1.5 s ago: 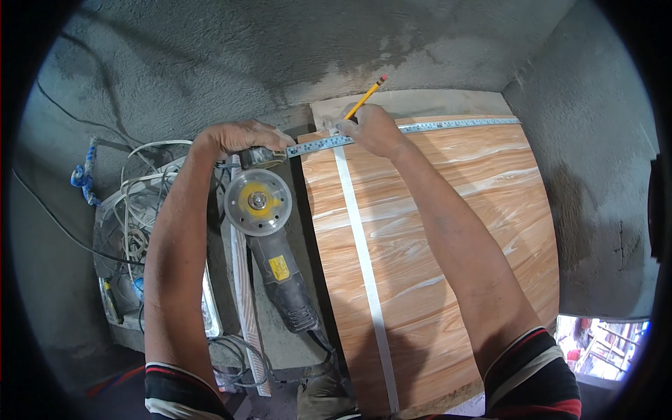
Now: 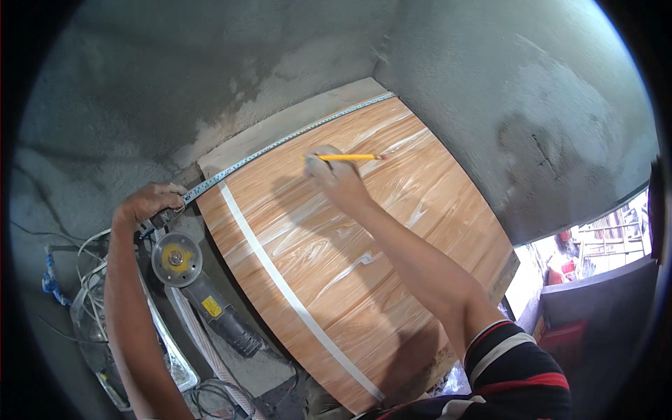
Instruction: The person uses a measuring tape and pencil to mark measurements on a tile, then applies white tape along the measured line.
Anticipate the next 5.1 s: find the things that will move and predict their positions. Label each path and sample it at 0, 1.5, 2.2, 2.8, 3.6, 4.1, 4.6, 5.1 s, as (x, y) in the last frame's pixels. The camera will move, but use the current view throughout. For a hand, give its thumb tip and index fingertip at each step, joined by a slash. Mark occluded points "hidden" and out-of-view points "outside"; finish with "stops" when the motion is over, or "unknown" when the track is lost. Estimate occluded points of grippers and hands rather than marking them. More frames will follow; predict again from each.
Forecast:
yellow and black tape measure: (166, 215) (336, 417) outside outside outside outside (119, 408) (124, 411)
yellow pencil: (345, 157) (482, 307) (442, 324) (399, 355) outside (319, 376) (275, 393) (257, 377)
left hand: (181, 202)/(185, 195) outside/(322, 410) outside/(338, 405) outside/(340, 406) outside/(320, 393) outside (118, 399)/(112, 405) (125, 403)/(118, 409)
right hand: (312, 158)/(308, 162) (461, 315)/(453, 315) (418, 343)/(412, 340) (381, 379)/(380, 374) outside (324, 389)/(323, 380) (277, 404)/(290, 393) (266, 392)/(272, 392)

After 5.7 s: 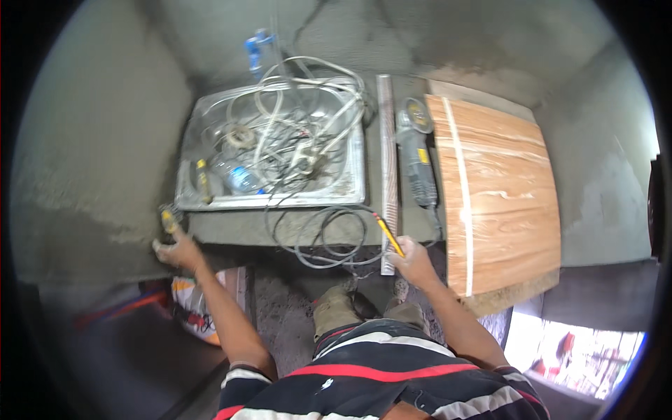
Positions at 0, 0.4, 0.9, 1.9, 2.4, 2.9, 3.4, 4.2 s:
yellow pencil: (391, 237) (406, 227) (430, 248) (518, 225) (508, 197) (463, 150) (455, 138) (457, 135)
long striped straightedge strip: (388, 171) (394, 160) (407, 175) (457, 194) (453, 195) (442, 193) (461, 207) (462, 204)
left hand: (175, 222)/(156, 236) (196, 210)/(176, 211) (350, 184)/(334, 164) (474, 209)/(461, 194) (467, 207)/(459, 203) (475, 241)/(469, 237) (476, 295)/(467, 294) (475, 294)/(469, 294)
right hand: (390, 252)/(396, 248) (397, 242)/(408, 241) (420, 266)/(422, 267) (514, 239)/(511, 238) (505, 210)/(504, 209) (463, 168)/(466, 158) (449, 157)/(462, 137) (453, 152)/(460, 141)

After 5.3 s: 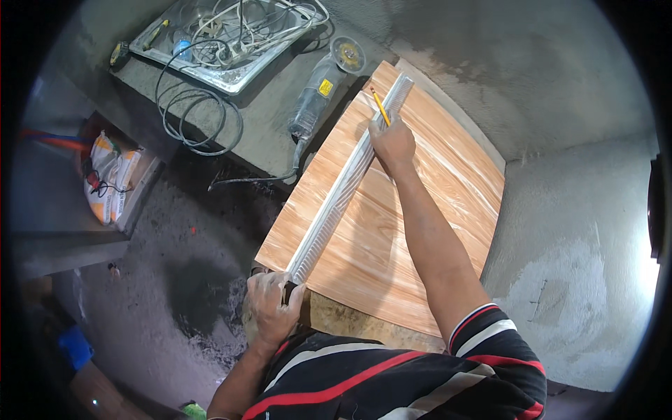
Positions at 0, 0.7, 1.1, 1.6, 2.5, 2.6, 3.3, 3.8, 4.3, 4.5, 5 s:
yellow pencil: (381, 108) (384, 107) (384, 107) (385, 106) (383, 108) (380, 108) (405, 106) (296, 231) (295, 243) (298, 248) (316, 214)
left hand: (299, 288)/(290, 279) (303, 288)/(290, 277) (302, 288)/(290, 278) (300, 288)/(289, 277) (317, 283)/(303, 263) (337, 268)/(328, 245) (371, 234)/(352, 205) (373, 242)/(368, 224) (376, 238)/(370, 224) (373, 246)/(368, 226) (378, 243)/(367, 222)
right hand: (373, 124)/(391, 120) (375, 120)/(394, 120) (377, 122)/(394, 116) (377, 121)/(393, 114) (374, 122)/(392, 121) (372, 123)/(389, 122) (389, 114)/(399, 117) (289, 252)/(295, 246) (295, 260)/(295, 252) (298, 262)/(293, 256) (315, 230)/(312, 224)

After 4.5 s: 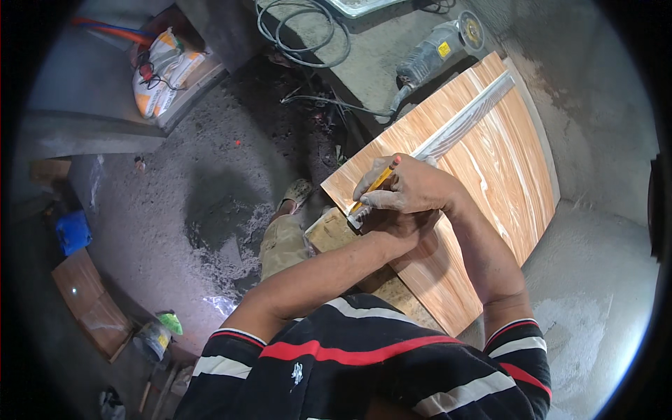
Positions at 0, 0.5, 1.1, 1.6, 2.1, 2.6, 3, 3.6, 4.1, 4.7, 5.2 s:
yellow pencil: (373, 188) (403, 161) (460, 109) (475, 108) (522, 118) (530, 78) (522, 74) (525, 63) (515, 61) (485, 90) (454, 115)
long striped straightedge strip: (439, 144) (442, 138) (431, 150) (433, 149) (449, 136) (453, 132) (451, 132) (451, 138) (443, 138) (438, 142) (430, 147)
left hand: (431, 217)/(432, 196) (439, 216)/(435, 191) (440, 211)/(433, 167) (429, 222)/(431, 186) (405, 235)/(408, 201) (452, 193)/(448, 153) (450, 196)/(444, 155) (449, 199)/(446, 157) (445, 197)/(445, 157) (443, 188)/(445, 157) (440, 193)/(439, 169)
right hand: (369, 203)/(363, 195) (398, 177)/(394, 170) (452, 115)/(450, 120) (465, 117)/(472, 111) (523, 107)/(513, 110) (524, 72)/(524, 83) (513, 71)/(517, 79) (515, 65)/(519, 71) (506, 67)/(511, 75) (478, 89)/(483, 103) (448, 116)/(454, 130)

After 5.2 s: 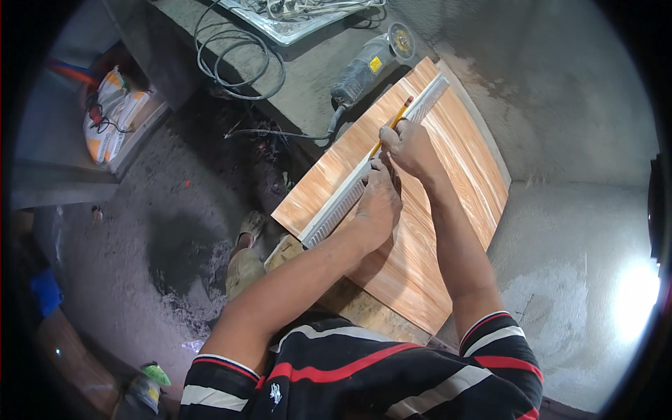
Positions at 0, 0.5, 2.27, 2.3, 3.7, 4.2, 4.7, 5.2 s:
yellow pencil: (392, 126) (370, 152) (307, 214) (309, 213) (377, 143) (452, 188) (440, 196) (444, 199)
long striped straightedge strip: (373, 161) (377, 159) (379, 153) (380, 152) (374, 154) (391, 139) (394, 158) (310, 147)
left hand: (389, 203)/(384, 180) (395, 209)/(394, 194) (399, 200)/(391, 162) (399, 200)/(389, 162) (401, 202)/(399, 180) (379, 158)/(375, 153) (374, 185)/(364, 171) (251, 243)/(239, 223)
right hand: (386, 129)/(393, 140) (362, 155)/(373, 169) (303, 227)/(321, 218) (304, 224)/(322, 216) (371, 155)/(371, 162) (446, 191)/(448, 194) (436, 201)/(440, 201) (440, 203)/(442, 204)

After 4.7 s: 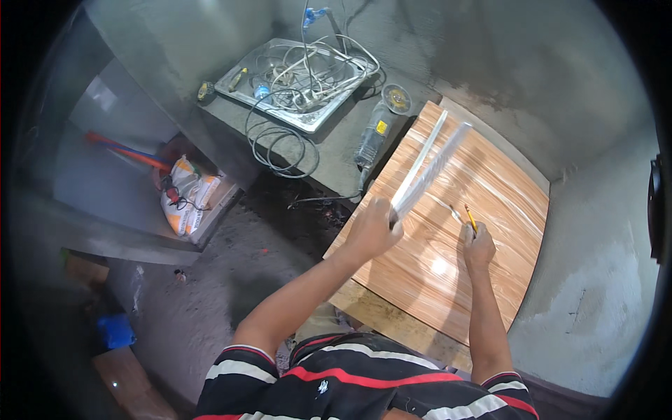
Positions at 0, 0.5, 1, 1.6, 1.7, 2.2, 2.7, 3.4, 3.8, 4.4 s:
yellow pencil: (471, 220) (476, 222) (470, 218) (492, 204) (465, 189) (287, 158) (333, 169) (279, 146) (278, 168) (281, 184)
long striped straightedge strip: (406, 197) (337, 203) (236, 232) (193, 157) (192, 150) (191, 89) (226, 119) (208, 37) (257, 118) (332, 137)
left hand: (396, 223)/(386, 213) (304, 273)/(295, 260) (242, 261)/(239, 259) (192, 175)/(196, 177) (187, 169)/(193, 171) (183, 110)/(190, 108) (195, 151)/(196, 143) (207, 53)/(208, 50) (225, 132)/(228, 128) (344, 133)/(337, 130)
right hand: (468, 225)/(473, 225) (473, 227)/(477, 227) (469, 224)/(473, 227) (481, 201)/(478, 214) (452, 185)/(448, 200) (277, 156)/(284, 160) (319, 168)/(320, 176) (270, 145)/(272, 152) (268, 164)/(267, 174) (265, 183)/(284, 186)

